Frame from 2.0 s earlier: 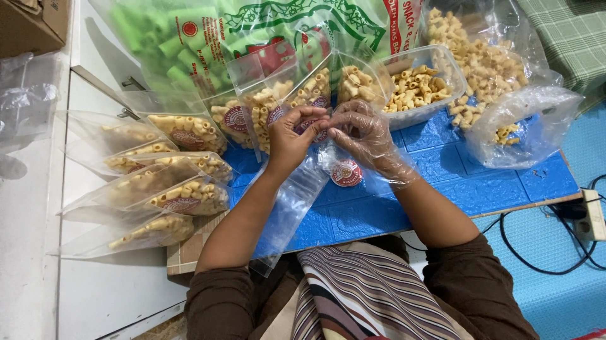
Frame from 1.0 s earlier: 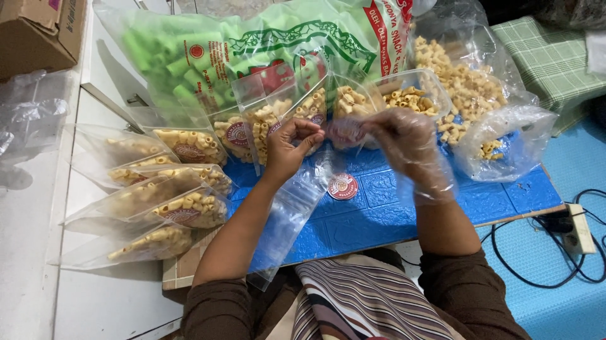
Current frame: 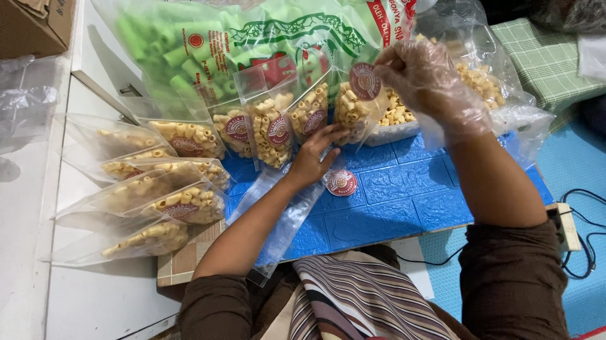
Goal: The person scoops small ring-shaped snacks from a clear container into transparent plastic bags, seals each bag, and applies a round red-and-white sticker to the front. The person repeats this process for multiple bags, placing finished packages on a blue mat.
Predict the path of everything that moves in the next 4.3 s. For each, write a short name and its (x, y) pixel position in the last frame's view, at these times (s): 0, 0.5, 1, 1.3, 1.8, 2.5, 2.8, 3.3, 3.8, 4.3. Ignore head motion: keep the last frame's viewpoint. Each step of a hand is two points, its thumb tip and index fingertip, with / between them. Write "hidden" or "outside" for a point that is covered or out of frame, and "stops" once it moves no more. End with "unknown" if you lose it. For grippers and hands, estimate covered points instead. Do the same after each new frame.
round red-and-white sticker: (365, 81) (359, 93) (361, 101) (358, 99) (350, 117) (348, 119) (346, 117) (348, 120) (349, 116) (349, 116)
right hand: (380, 74)/(379, 72) (371, 76)/(367, 78) (367, 90)/(377, 75) (369, 84)/(376, 83) (347, 102)/(368, 96) (351, 90)/(366, 90) (360, 90)/(358, 91) (363, 82)/(374, 75) (349, 92)/(355, 88) (358, 97)/(364, 92)

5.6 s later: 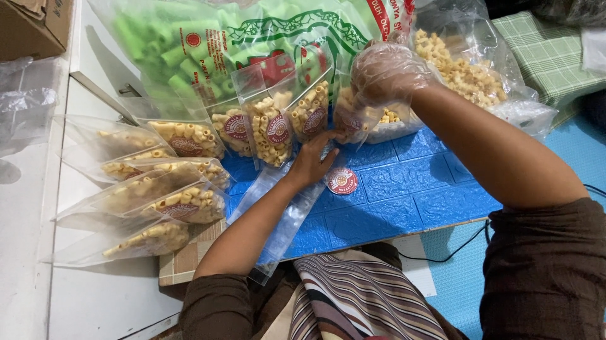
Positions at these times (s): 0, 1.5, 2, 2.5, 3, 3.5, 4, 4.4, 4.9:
round red-and-white sticker: (348, 121) (324, 132) (317, 146) (315, 147) (308, 146) (305, 143) (308, 144) (308, 146) (311, 148)
clear pouch of snacks: (354, 113) (318, 121) (311, 140) (308, 143) (304, 143) (302, 141) (303, 142) stops
left hand: (337, 149)/(342, 135) (305, 122)/(301, 102) (297, 115)/(295, 105) (304, 120)/(298, 111) (298, 115)/(279, 99) (292, 110)/(275, 97) (295, 110)/(278, 100) (296, 111)/(280, 99) (299, 114)/(284, 101)
right hand: (358, 99)/(369, 96) (350, 85)/(356, 81) (328, 104)/(334, 98) (317, 117)/(334, 102) (327, 115)/(329, 81) (328, 104)/(333, 83) (321, 108)/(325, 82) (322, 109)/(324, 90) (313, 117)/(317, 90)

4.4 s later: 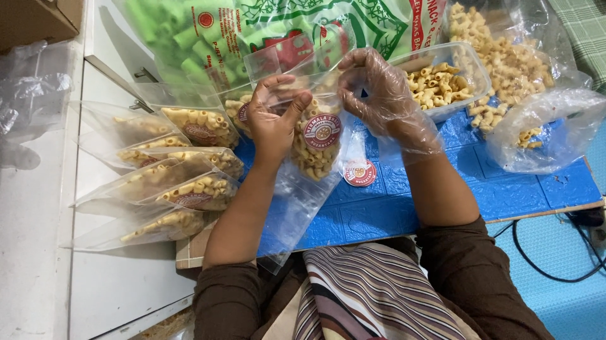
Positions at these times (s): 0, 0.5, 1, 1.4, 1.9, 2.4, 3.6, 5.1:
round red-and-white sticker: (322, 131) (324, 134) (339, 121) (345, 124) (343, 126) (338, 128) (341, 140) (332, 141)
clear pouch of snacks: (317, 129) (319, 131) (329, 118) (335, 122) (336, 123) (328, 126) (330, 135) (324, 135)
left hand: (309, 93)/(293, 81) (313, 97)/(297, 82) (305, 91)/(292, 75) (303, 95)/(290, 83) (314, 97)/(290, 74) (316, 99)/(295, 79) (329, 105)/(308, 83) (317, 102)/(281, 88)
right hand: (337, 91)/(341, 71) (328, 100)/(333, 70) (349, 86)/(357, 59) (351, 88)/(359, 60) (348, 91)/(354, 64) (346, 95)/(341, 81) (340, 110)/(343, 108) (337, 109)/(350, 112)

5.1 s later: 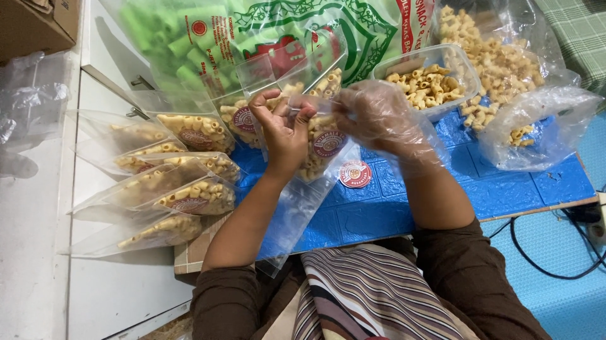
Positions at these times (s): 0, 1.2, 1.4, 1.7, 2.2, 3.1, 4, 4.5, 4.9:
round red-and-white sticker: (328, 144) (338, 129) (339, 135) (346, 130) (345, 125) (358, 106) (315, 79) (366, 119) (355, 117)
clear pouch of snacks: (320, 138) (329, 127) (331, 132) (340, 128) (339, 123) (347, 102) (303, 78) (360, 115) (350, 116)
left hand: (312, 106)/(276, 93) (290, 98)/(268, 85) (293, 102)/(272, 87) (295, 102)/(278, 87) (298, 103)/(265, 84) (349, 144)/(306, 81) (318, 116)/(268, 71) (352, 151)/(325, 99) (313, 135)/(287, 99)
right hand: (332, 112)/(345, 114) (355, 90)/(359, 73) (361, 94)/(365, 81) (367, 85)/(373, 65) (367, 82)/(373, 64) (401, 50)/(426, 44) (320, 123)/(340, 107) (344, 138)/(358, 111) (344, 128)/(366, 104)

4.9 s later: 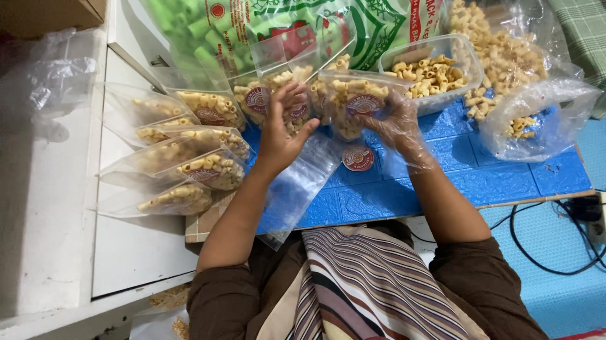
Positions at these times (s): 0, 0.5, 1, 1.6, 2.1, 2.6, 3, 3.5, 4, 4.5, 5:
round red-and-white sticker: (363, 106) (394, 82) (370, 82) (374, 102) (361, 98) (357, 79) (364, 71) stops
clear pouch of snacks: (358, 104) (392, 77) (372, 79) (371, 98) (348, 100) (349, 82) (355, 78) stops
clear pouch of snacks: (329, 76) (329, 76) (329, 76) (329, 76) (322, 78) (315, 82) stops
clear pouch of snacks: (291, 94) (291, 94) (276, 102) (284, 113) (259, 109) stops
left hand: (320, 121)/(295, 83) (288, 63)/(271, 23) (235, 76)/(233, 22) (261, 76)/(273, 31) (293, 63)/(307, 29) (283, 53)/(302, 42) (285, 62)/(310, 19) (320, 156)/(322, 138) (317, 197)/(322, 162) (309, 190)/(315, 167) (298, 177)/(294, 172)
right hand: (351, 116)/(374, 93) (380, 85)/(400, 73) (355, 86)/(380, 54) (388, 75)/(391, 81) (372, 65)/(366, 68) (356, 44)/(356, 50) (367, 30)/(368, 35) (389, 48)/(385, 38) (331, 137)/(325, 139) (331, 148)/(323, 150) (333, 149)/(325, 150)

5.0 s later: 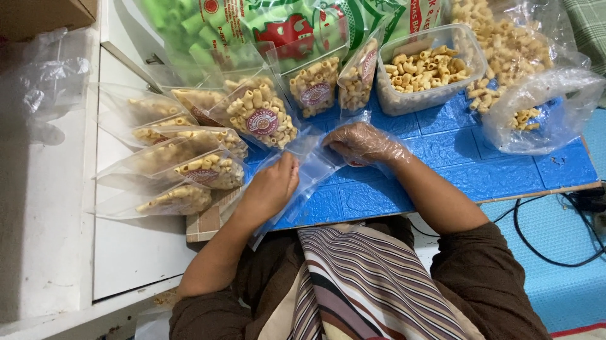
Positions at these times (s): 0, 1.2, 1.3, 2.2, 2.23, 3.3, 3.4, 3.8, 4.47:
empty clear plastic pouch: (294, 175) (271, 143) (278, 142) (330, 129) (330, 129) (323, 147) stops
left hand: (298, 172)/(294, 168) (244, 146)/(246, 142) (248, 142)/(251, 138) (312, 108)/(318, 102) (313, 109)/(319, 104) (325, 124)/(323, 117) (329, 120)/(323, 119) stops
right hand: (332, 144)/(325, 144) (332, 163)/(310, 176) (333, 162)/(315, 175) (358, 110)/(348, 94) (355, 113)/(345, 96) (331, 127)/(328, 111) stops

